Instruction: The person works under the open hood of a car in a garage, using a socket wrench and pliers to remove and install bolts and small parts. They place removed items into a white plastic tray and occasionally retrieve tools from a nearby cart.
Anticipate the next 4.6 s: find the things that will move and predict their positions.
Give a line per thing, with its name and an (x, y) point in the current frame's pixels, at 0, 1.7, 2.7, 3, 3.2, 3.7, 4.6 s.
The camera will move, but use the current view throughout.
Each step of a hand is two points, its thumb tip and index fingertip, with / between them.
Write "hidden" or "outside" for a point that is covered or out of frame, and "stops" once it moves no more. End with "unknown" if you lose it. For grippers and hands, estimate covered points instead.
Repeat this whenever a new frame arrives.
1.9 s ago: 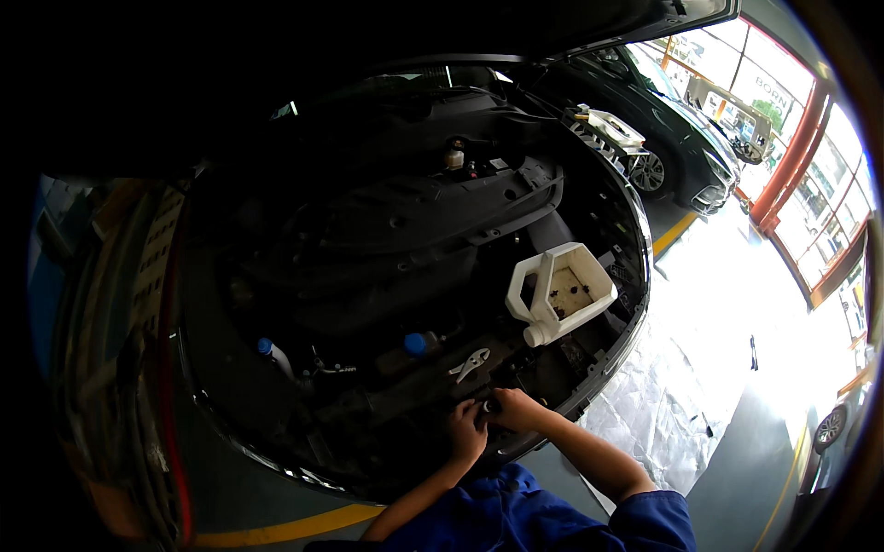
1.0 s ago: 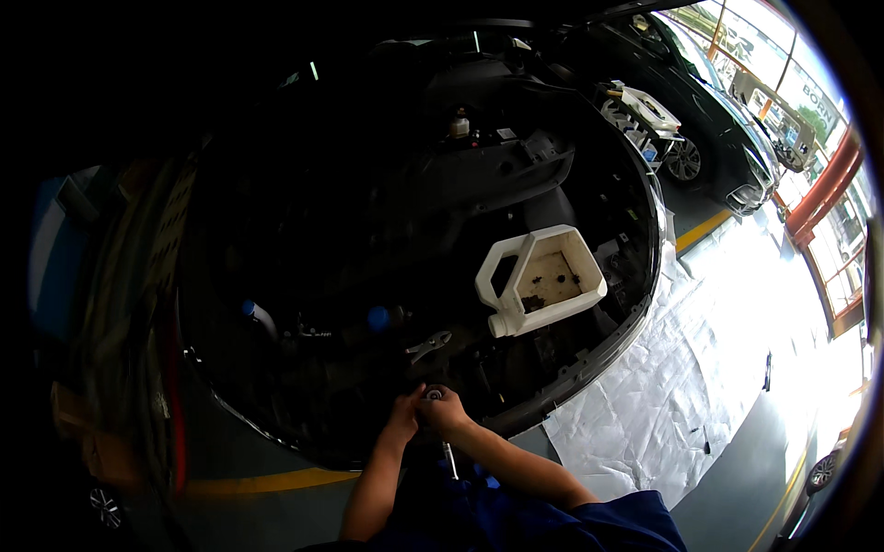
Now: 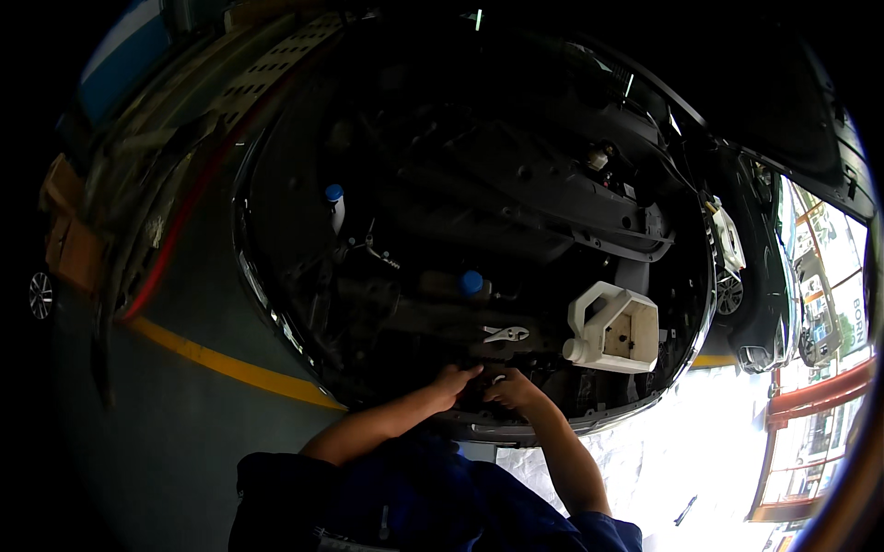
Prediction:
chrome ratchet socket wrench: (499, 382) (392, 368) (426, 368) hidden hidden hidden (402, 401)
left hand: (481, 367)/(484, 367) (327, 374)/(300, 367) (334, 381)/(318, 364) (334, 381)/(291, 350) (302, 345)/(264, 330) (279, 253)/(257, 237) (332, 311)/(339, 308)
right hand: (485, 396)/(483, 383) (381, 367)/(386, 353) (356, 357)/(362, 343) (361, 360)/(364, 339) (357, 359)/(362, 338) (364, 359)/(371, 337) (337, 358)/(350, 337)

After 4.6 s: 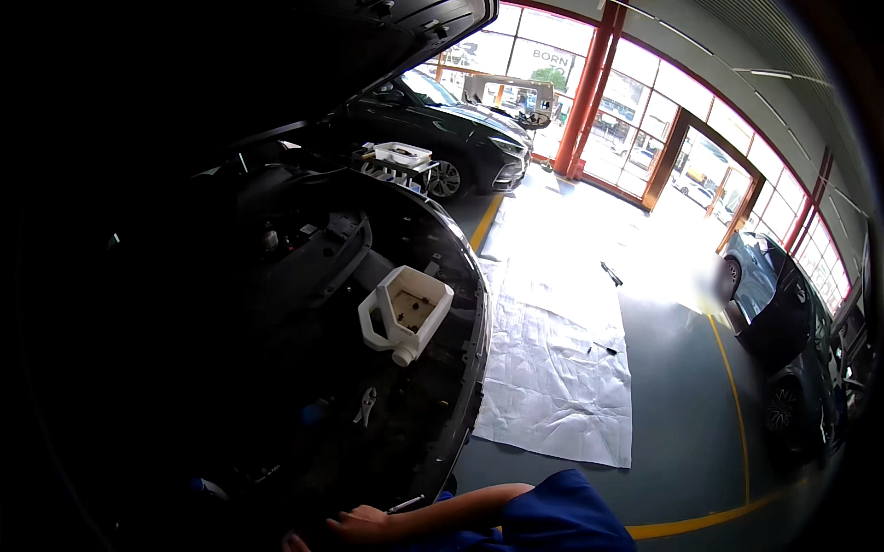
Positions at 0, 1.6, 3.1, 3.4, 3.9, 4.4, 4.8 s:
chrome ratchet socket wrench: (401, 506) (344, 481) (331, 486) (340, 481) (340, 481) (434, 458) (507, 430)
left hand: (304, 533)/(302, 527) (330, 536)/(331, 528) (353, 545)/(340, 532) (357, 543)/(338, 528) (345, 539)/(333, 532) (359, 507)/(360, 503) (477, 434)/(479, 441)
right hand: (349, 546)/(332, 529) outside/(351, 546) (373, 531)/(360, 533) (367, 536)/(360, 538) (351, 543)/(346, 539) (387, 534)/(368, 518) (497, 432)/(495, 426)

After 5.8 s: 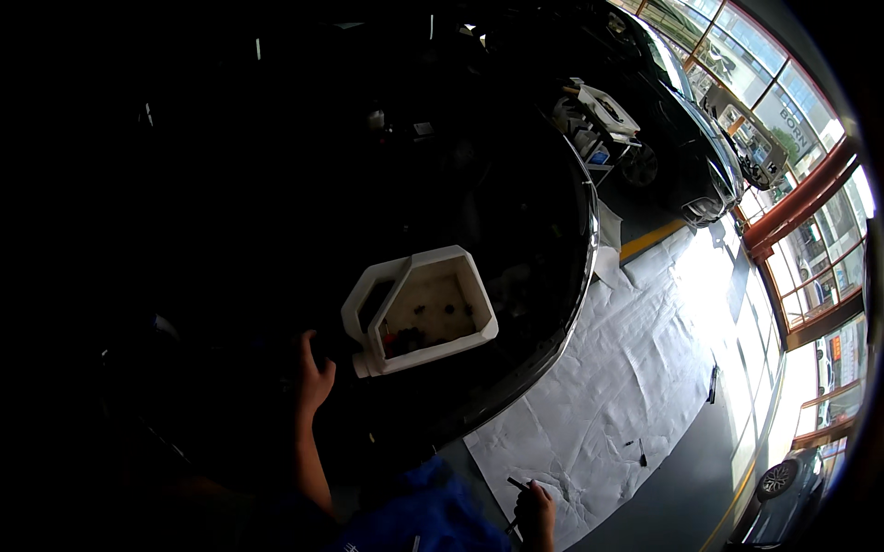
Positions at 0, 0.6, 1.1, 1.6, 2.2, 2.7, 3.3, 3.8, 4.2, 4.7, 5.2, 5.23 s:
chrome ratchet socket wrench: (525, 497) (532, 449) (594, 426) (583, 393) (557, 389) (537, 301) (545, 314) (554, 320) stops
slip-joint pliers: (296, 376) (296, 376) (296, 376) (296, 376) (296, 376) (302, 371) (292, 379) (458, 379) (506, 364) (507, 382) (502, 387) (502, 387)
small dark bolt with clip: hidden hidden (464, 298) (524, 379) (413, 399) hidden hidden hidden (486, 382) (472, 344) (470, 351) (471, 351)
left hand: (327, 355)/(314, 330) (437, 320)/(436, 306) (474, 303)/(466, 296) (518, 388)/(519, 373) (404, 402)/(402, 395) (300, 389)/(282, 366) (293, 390)/(292, 396) (468, 398)/(471, 389) (468, 394)/(474, 374) (459, 352)/(464, 337) (458, 356)/(466, 343) (458, 357)/(467, 344)
right hand: (536, 481)/(532, 488) (536, 425)/(527, 428) (601, 406)/(592, 405) (562, 369)/(552, 368) (547, 348)/(538, 344) (528, 313)/(531, 293) (529, 324)/(534, 311) (457, 444)/(448, 387) (496, 410)/(479, 378) (522, 429)/(494, 414) (528, 434)/(498, 427) (528, 434)/(497, 427)

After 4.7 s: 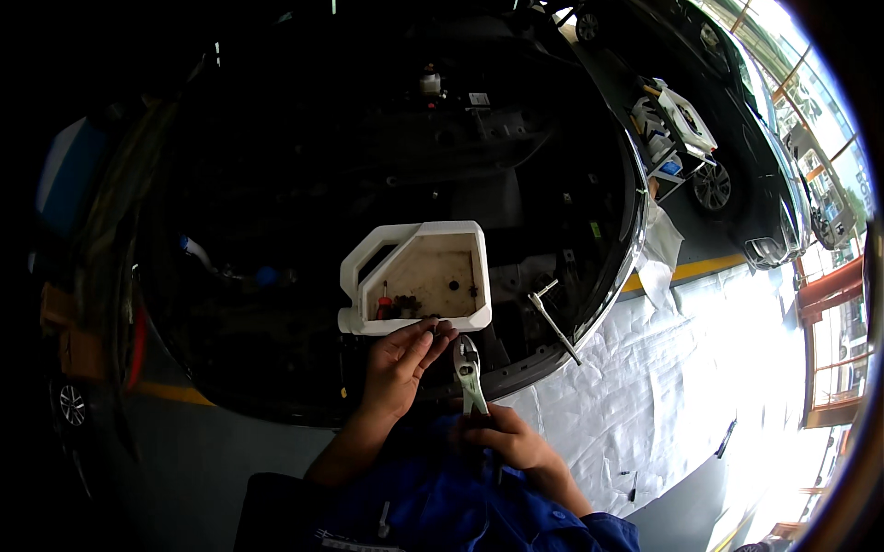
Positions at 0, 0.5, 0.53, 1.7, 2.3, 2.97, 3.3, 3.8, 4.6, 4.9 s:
chrome ratchet socket wrench: (552, 326) (552, 326) (552, 326) (552, 326) (552, 326) (549, 314) (544, 315) (563, 384) (591, 446) (594, 452)
slip-joint pliers: (470, 379) (455, 384) (455, 384) (459, 386) (409, 367) (451, 365) (449, 392) (469, 388) (523, 426) (530, 431)
small dark bolt with clip: (443, 328) (439, 335) (439, 336) (441, 336) (377, 333) (445, 321) (447, 351) (468, 348) (536, 393) (541, 401)
left hand: (425, 334)/(437, 319) (423, 338)/(438, 326) (423, 338)/(438, 327) (428, 346)/(437, 320) (432, 360)/(451, 373) (435, 358)/(451, 398) (440, 393)/(449, 425) (476, 410)/(459, 428) (518, 452)/(492, 452) (523, 452)/(494, 457)
right hand: (471, 435)/(451, 408) (470, 442)/(444, 423) (470, 443)/(444, 423) (456, 426)/(448, 413) (441, 394)/(458, 384) (537, 326)/(556, 309) (536, 319)/(542, 308) (560, 390)/(550, 371) (559, 426)/(577, 418) (557, 437)/(577, 426)

